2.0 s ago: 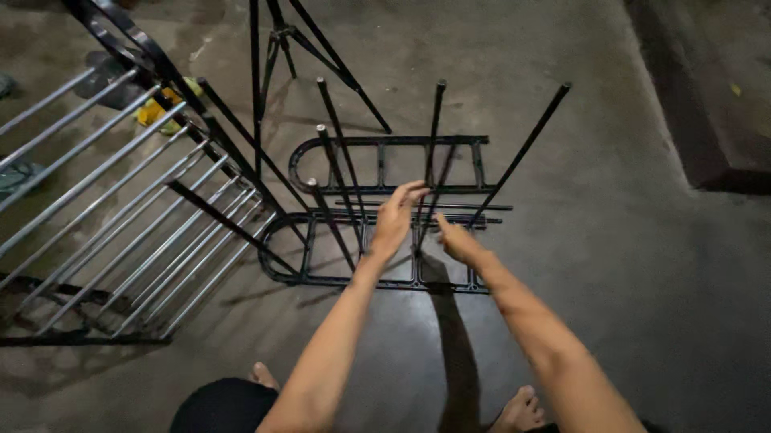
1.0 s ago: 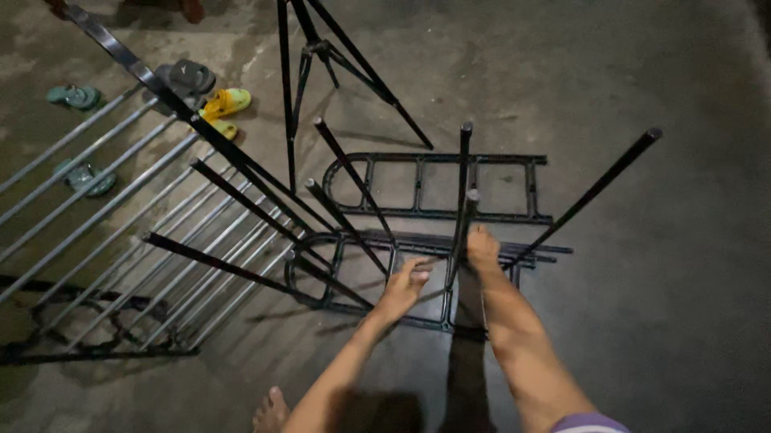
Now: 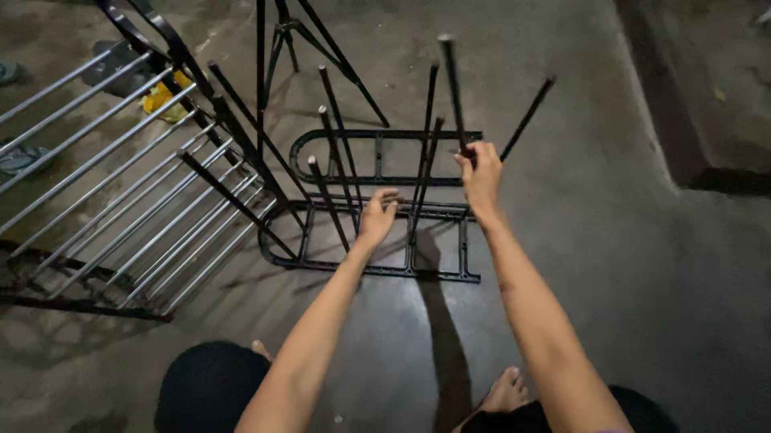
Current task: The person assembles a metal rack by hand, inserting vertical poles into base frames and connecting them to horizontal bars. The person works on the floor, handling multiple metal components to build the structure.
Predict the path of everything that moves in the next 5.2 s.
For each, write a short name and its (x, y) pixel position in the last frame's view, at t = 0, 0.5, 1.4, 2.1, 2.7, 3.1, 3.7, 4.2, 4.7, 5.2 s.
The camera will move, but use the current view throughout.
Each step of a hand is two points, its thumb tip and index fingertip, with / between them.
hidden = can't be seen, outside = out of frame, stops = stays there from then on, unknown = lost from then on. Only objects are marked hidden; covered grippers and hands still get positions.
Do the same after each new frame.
black metal pole: (460, 120) (512, 156) (433, 220) (455, 225) (422, 218) (441, 230) (421, 211) (418, 218) stops
left hand: (395, 202)/(396, 191) (395, 211)/(394, 196) (459, 221)/(458, 206) (477, 183)/(474, 201) (428, 176)/(440, 195) (454, 198)/(455, 214) (415, 191)/(431, 205) (389, 219)/(392, 214) (377, 226)/(374, 214) (377, 228)/(374, 218)
right hand: (458, 154)/(468, 146) (475, 204)/(477, 190) (416, 254)/(417, 243) (425, 248)/(431, 246) (425, 254)/(418, 237) (421, 252)/(427, 232) (424, 250)/(421, 230) (442, 221)/(441, 212) (415, 221)/(425, 214) (420, 218)/(426, 210)

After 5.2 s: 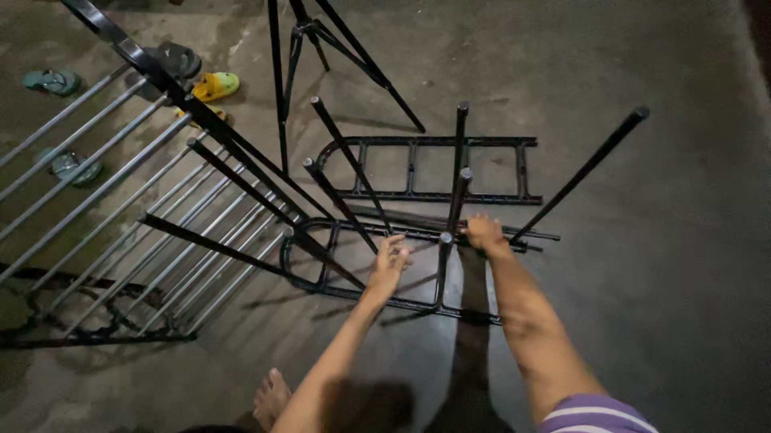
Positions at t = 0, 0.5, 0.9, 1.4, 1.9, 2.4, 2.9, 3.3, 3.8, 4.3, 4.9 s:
black metal pole: (455, 224) (476, 176) (541, 101) (533, 107) (588, 168) (544, 219) (565, 189) (574, 225) (560, 239) (561, 241) (552, 214)
black metal pole: (443, 229) (458, 169) (534, 108) (518, 115) (577, 158) (578, 276) (568, 301) stops
left hand: (406, 251)/(403, 238) (402, 254)/(399, 241) (415, 263)/(416, 254) (426, 277)/(428, 268) (490, 322)/(488, 303) (488, 317)/(484, 304) (508, 279)/(502, 266) (524, 261)/(527, 245) (549, 257)/(552, 237) (570, 259)/(573, 245) (558, 228)/(558, 214)
right hand: (460, 230)/(468, 220) (482, 181)/(484, 170) (557, 130)/(553, 116) (509, 141)/(504, 140) (504, 279)/(502, 271) (563, 308)/(567, 300) (533, 282)/(544, 251) (549, 259)/(544, 248) (547, 275)/(535, 251) (540, 277)/(533, 262) (528, 252)/(529, 241)

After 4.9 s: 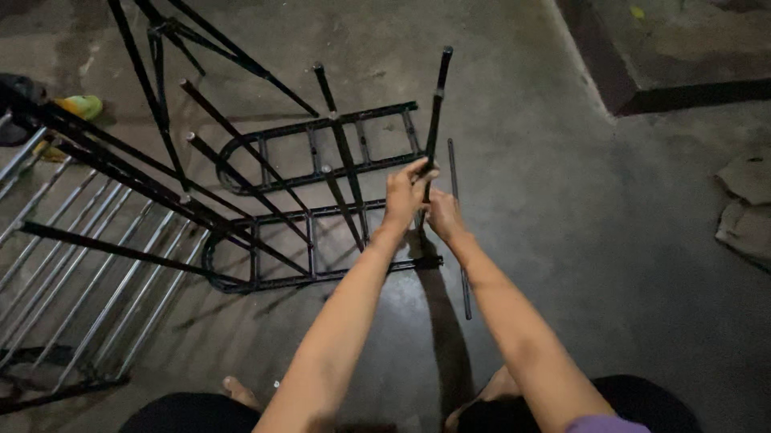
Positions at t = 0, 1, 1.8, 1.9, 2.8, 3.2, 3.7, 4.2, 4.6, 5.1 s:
black metal pole: (429, 162) (420, 188) (462, 197) (454, 194) (442, 183) stops
black metal pole: (459, 227) (459, 227) (459, 227) (459, 227) (450, 225) (489, 177) (463, 213) (458, 221) (438, 214) (445, 206)
left hand: (434, 171)/(431, 159) (427, 193)/(427, 180) (459, 200)/(465, 187) (450, 197)/(457, 183) (410, 252)/(408, 237) (416, 241)/(414, 225) (453, 234)/(453, 212) (477, 239)/(471, 213) (448, 195)/(456, 206) (455, 179)/(460, 195)
right hand: (423, 203)/(422, 193) (422, 216)/(422, 208) (439, 213)/(439, 209) (437, 210)/(436, 201) (439, 252)/(446, 252) (431, 249)/(444, 243) (430, 249)/(434, 247) (431, 256)/(434, 253) (425, 252)/(426, 253) (424, 253)/(429, 250)

